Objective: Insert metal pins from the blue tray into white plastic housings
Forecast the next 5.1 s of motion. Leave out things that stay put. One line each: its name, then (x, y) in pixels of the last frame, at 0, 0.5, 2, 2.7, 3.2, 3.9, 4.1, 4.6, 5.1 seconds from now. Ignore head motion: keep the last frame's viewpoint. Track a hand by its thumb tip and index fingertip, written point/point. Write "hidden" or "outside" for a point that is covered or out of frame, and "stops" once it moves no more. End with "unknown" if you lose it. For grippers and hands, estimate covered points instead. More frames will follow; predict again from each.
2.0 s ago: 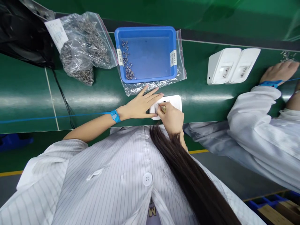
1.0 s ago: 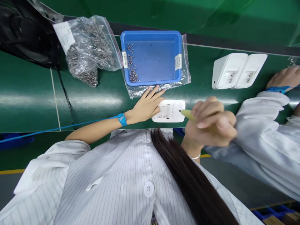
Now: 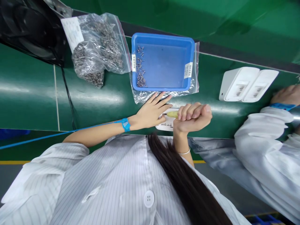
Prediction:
white plastic housing: (167, 120) (195, 130) hidden hidden hidden hidden hidden hidden hidden
yellow-handled hand tool: (173, 114) hidden (172, 77) (173, 81) (174, 80) (172, 74) (175, 74) (178, 82) hidden
left hand: (164, 116)/(171, 106) (163, 121)/(173, 104) outside unknown

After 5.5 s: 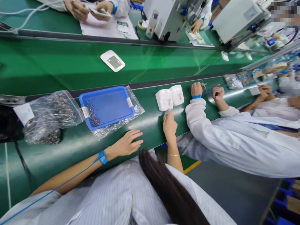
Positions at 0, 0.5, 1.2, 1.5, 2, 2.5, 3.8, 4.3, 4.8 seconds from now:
white plastic housing: (165, 100) (153, 123) (140, 132) (140, 134) (139, 135) (138, 138) (136, 144) (111, 125) (76, 67)
yellow-handled hand tool: hidden hidden (141, 139) (141, 140) (141, 141) (140, 142) hidden (166, 131) (165, 129)
left hand: (137, 145)/(142, 142) (138, 142)/(141, 131) (135, 141)/(137, 125) (135, 142)/(138, 125) (134, 143)/(138, 126) (135, 136)/(139, 127) (140, 146)/(141, 129) (125, 131)/(101, 111) (89, 86)/(68, 68)
right hand: (166, 116)/(167, 113) (147, 128)/(147, 127) (135, 138)/(136, 139) (134, 135)/(134, 136) (133, 135)/(134, 136) (152, 128)/(138, 134) unknown

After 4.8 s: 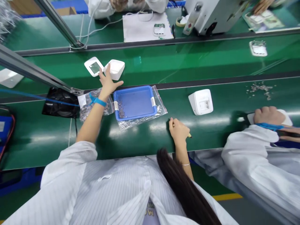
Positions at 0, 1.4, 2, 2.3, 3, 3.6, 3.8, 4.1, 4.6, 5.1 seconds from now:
white plastic housing: (115, 69) (99, 85) stops
white plastic housing: (201, 102) (201, 102) (201, 102) (201, 102) (198, 103) (155, 130) (157, 131) (158, 131) (155, 135) (154, 135)
yellow-handled hand tool: (189, 135) (176, 139) (162, 134) (163, 134) (160, 136) (157, 137) (154, 133) (154, 133) (164, 137) (151, 131)
left hand: (122, 85)/(110, 70) (151, 130)/(152, 128) (149, 134)/(152, 135) (149, 136)/(154, 137) (155, 136)/(158, 125) (152, 139)/(156, 122) (153, 141)/(157, 122) (153, 140)/(158, 124) (151, 132)/(156, 123) (151, 133)/(156, 123)
right hand: (171, 119)/(173, 125) (153, 130)/(153, 128) (154, 133)/(153, 133) (154, 135)/(154, 135) (195, 114)/(197, 113) (151, 135)/(152, 135) (151, 132)/(152, 132) (150, 131)/(152, 132) (154, 129)/(155, 135) (146, 118)/(146, 127)

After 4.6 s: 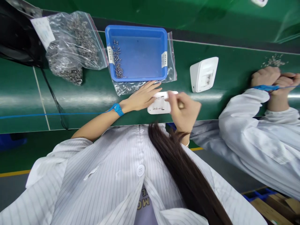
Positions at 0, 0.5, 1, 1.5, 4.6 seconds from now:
white plastic housing: (161, 103) (156, 104) (154, 103) (161, 109) hidden
yellow-handled hand tool: (180, 105) (161, 98) (158, 98) (189, 105) (171, 106)
left hand: (157, 100)/(163, 89) (155, 101)/(163, 89) (155, 105)/(162, 90) (162, 108)/(167, 87) (158, 104)/(162, 102)
right hand: (171, 94)/(165, 103) (159, 78)/(153, 92) (171, 93)/(161, 105) (182, 103)/(175, 113) (165, 98)/(161, 104)

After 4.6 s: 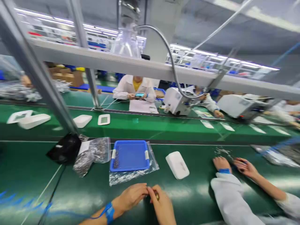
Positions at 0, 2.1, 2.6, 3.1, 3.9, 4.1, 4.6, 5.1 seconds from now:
white plastic housing: (177, 165) (153, 189) stops
yellow-handled hand tool: (157, 196) hidden hidden hidden (151, 186) (150, 187) (169, 208) (169, 209)
left hand: (145, 194)/(149, 192) (141, 189)/(148, 174) (143, 203)/(151, 179) (144, 203)/(150, 178) (141, 186)/(147, 175) (143, 190)/(147, 174) (141, 197)/(148, 176) (142, 196)/(148, 175)

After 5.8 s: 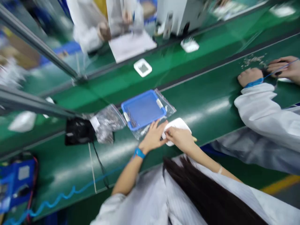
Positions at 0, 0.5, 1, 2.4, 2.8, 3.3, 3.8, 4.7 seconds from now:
white plastic housing: (177, 129) (176, 130) (171, 130) (167, 128) (171, 134) (170, 137) stops
yellow-handled hand tool: (194, 139) (195, 138) hidden hidden (162, 132) (161, 135) (167, 133) (161, 132)
left hand: (170, 138)/(168, 122) (166, 130)/(169, 120) (166, 131)/(169, 121) (169, 129)/(167, 117) (170, 134)/(167, 117) (166, 135)/(166, 121) (169, 134)/(168, 122) (168, 137)/(170, 125)
right hand: (167, 132)/(169, 133) (174, 129)/(168, 127) (183, 146)/(182, 150) (176, 111)/(172, 123) (171, 113)/(170, 125) (171, 116)/(170, 127) (189, 118)/(180, 126) (175, 122)/(172, 133)

